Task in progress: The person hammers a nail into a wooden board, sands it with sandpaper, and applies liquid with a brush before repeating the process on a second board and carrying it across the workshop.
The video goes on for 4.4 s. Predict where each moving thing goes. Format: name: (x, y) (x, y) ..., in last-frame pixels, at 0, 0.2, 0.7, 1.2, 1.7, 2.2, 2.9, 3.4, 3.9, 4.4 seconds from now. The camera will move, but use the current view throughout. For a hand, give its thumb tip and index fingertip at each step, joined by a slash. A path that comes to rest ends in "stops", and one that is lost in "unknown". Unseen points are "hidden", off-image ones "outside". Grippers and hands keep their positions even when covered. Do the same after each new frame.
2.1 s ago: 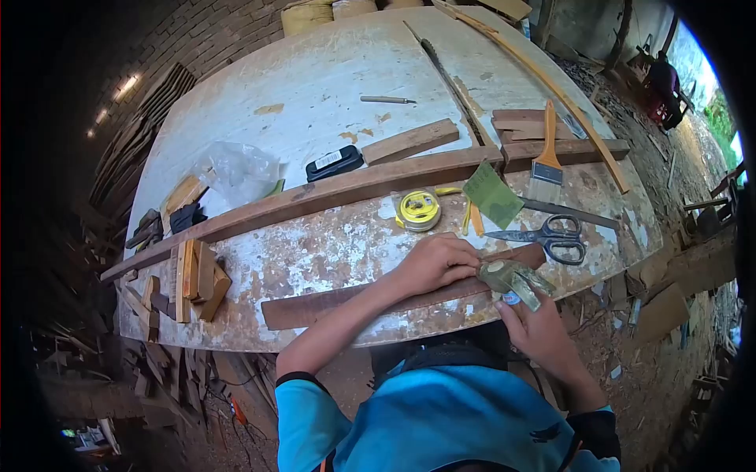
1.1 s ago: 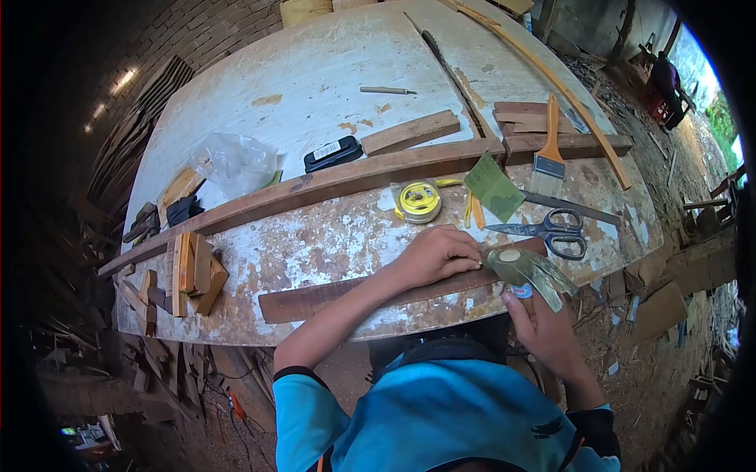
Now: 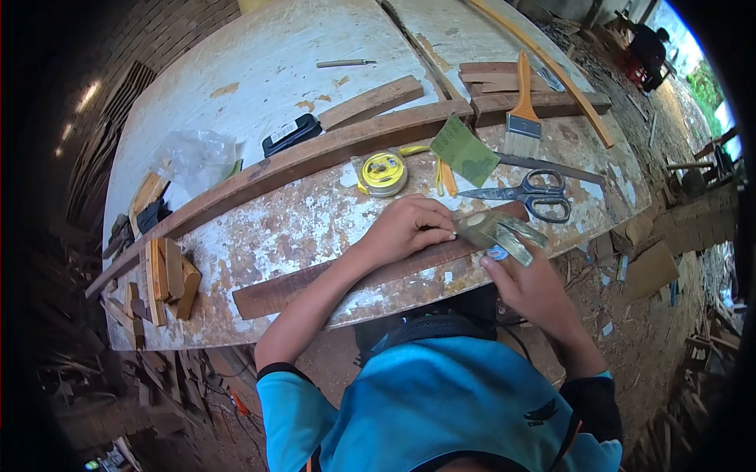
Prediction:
claw hammer with wooden handle: (503, 253) (528, 242) (523, 236) (519, 236) (519, 235) (520, 236) (507, 258) stops
right hand: (492, 260)/(489, 237) (511, 235)/(512, 215) (504, 202)/(499, 204) (500, 200)/(492, 198) (499, 198)/(498, 205) (499, 199)/(498, 205) (493, 265)/(491, 244) (486, 264)/(483, 235) (485, 267)/(482, 236) (487, 265)/(488, 242)

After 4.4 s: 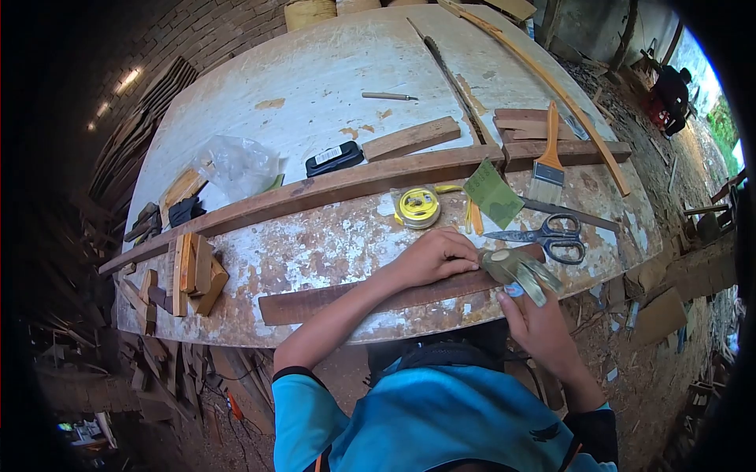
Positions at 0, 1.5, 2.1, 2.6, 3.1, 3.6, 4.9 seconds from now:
claw hammer with wooden handle: (520, 290) (509, 295) (531, 272) (529, 281) stops
left hand: (472, 271)/(475, 261) (471, 271)/(474, 265) (474, 273)/(477, 264) (472, 248)/(474, 246) (471, 259)/(477, 255) stops
right hand: (504, 299)/(507, 278) (498, 300)/(501, 284) (517, 256)/(518, 257) (511, 246)/(511, 247) stops

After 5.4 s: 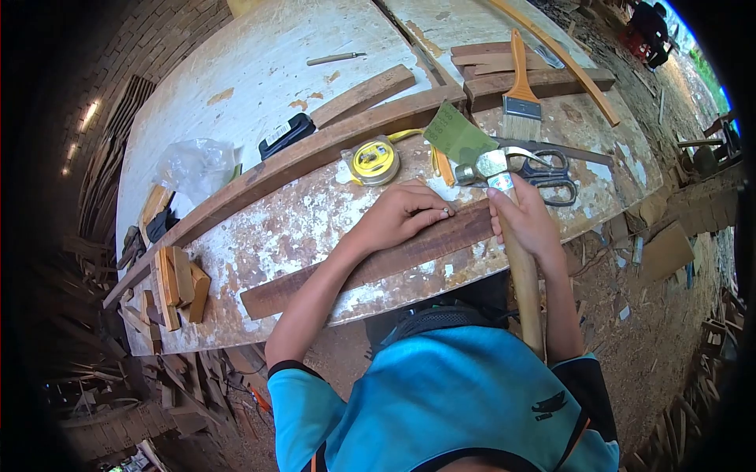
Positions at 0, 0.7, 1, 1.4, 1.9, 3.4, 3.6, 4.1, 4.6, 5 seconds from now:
claw hammer with wooden handle: (514, 242) (513, 256) (500, 246) (494, 242) (496, 240) (502, 249) (508, 256) (495, 258) (535, 225) (511, 209)

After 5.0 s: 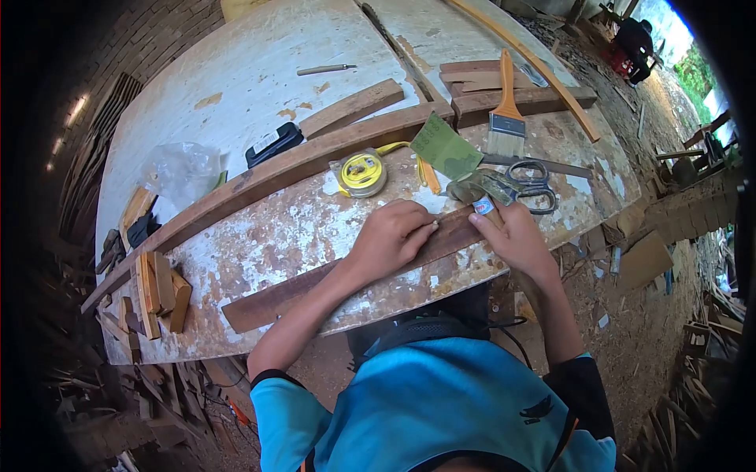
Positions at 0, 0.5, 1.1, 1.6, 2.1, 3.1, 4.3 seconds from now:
claw hammer with wooden handle: (496, 222) (496, 222) (505, 242) (494, 255) (483, 259) (494, 259) (485, 262)
right hand: (475, 220)/(477, 201) (473, 222)/(477, 204) (495, 249)/(492, 236) (484, 269)/(486, 231) (481, 277)/(481, 238) (486, 273)/(486, 253) (480, 278)/(482, 242)

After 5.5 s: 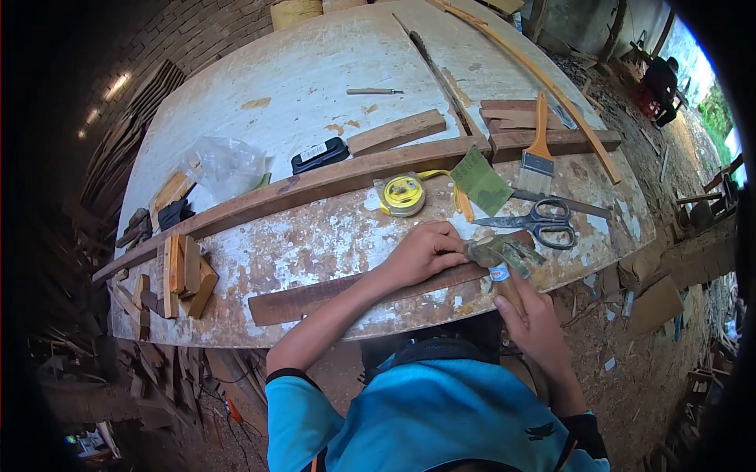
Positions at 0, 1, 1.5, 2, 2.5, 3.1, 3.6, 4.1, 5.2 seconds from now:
claw hammer with wooden handle: (507, 287) (510, 288) (521, 286) (516, 284) (507, 285) (496, 259) (485, 261) (527, 257) (656, 268)
flat dark brown wooden board: (398, 289) (398, 289) (398, 289) (398, 289) (398, 289) (398, 289) (398, 289) (398, 289) (410, 278)
left hand: (461, 262)/(461, 255) (465, 261)/(463, 254) (465, 261)/(465, 255) (464, 262)/(463, 253) (463, 268)/(465, 243) (464, 264)/(460, 257) (460, 247)/(452, 244) (187, 150)/(190, 150) (441, 292)/(445, 251)
right hand: (502, 298)/(505, 269) (498, 302)/(503, 273) (504, 306)/(514, 265) (507, 304)/(511, 268) (501, 299)/(505, 286) (502, 272)/(505, 235) (503, 266)/(502, 240) (511, 271)/(520, 240) (575, 212)/(580, 195)

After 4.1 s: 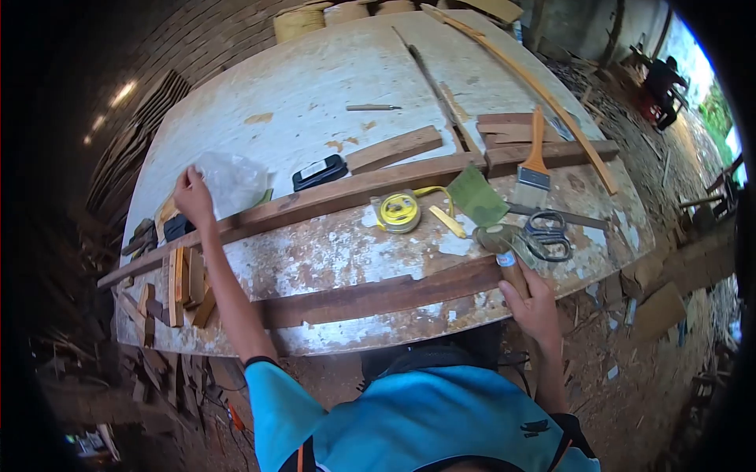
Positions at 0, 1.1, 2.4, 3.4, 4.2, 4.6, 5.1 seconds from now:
claw hammer with wooden handle: (514, 275) (652, 283) (608, 262) stops
flat dark brown wooden board: (396, 295) (405, 292) (386, 201) (398, 186) stops
green sandpaper sheet: (477, 196) (477, 196) (494, 172) (464, 135) (459, 138) (447, 133) (469, 110)
left hand: (191, 166)/(194, 166) (435, 307)/(439, 267) (362, 245)/(331, 201) (371, 236)/(339, 220) stops
right hand: (504, 286)/(514, 255) (568, 226)/(574, 208) (481, 191)/(500, 138) (460, 159)/(453, 113) (465, 163)/(452, 118) (461, 165)/(440, 131) (474, 139)/(461, 108)

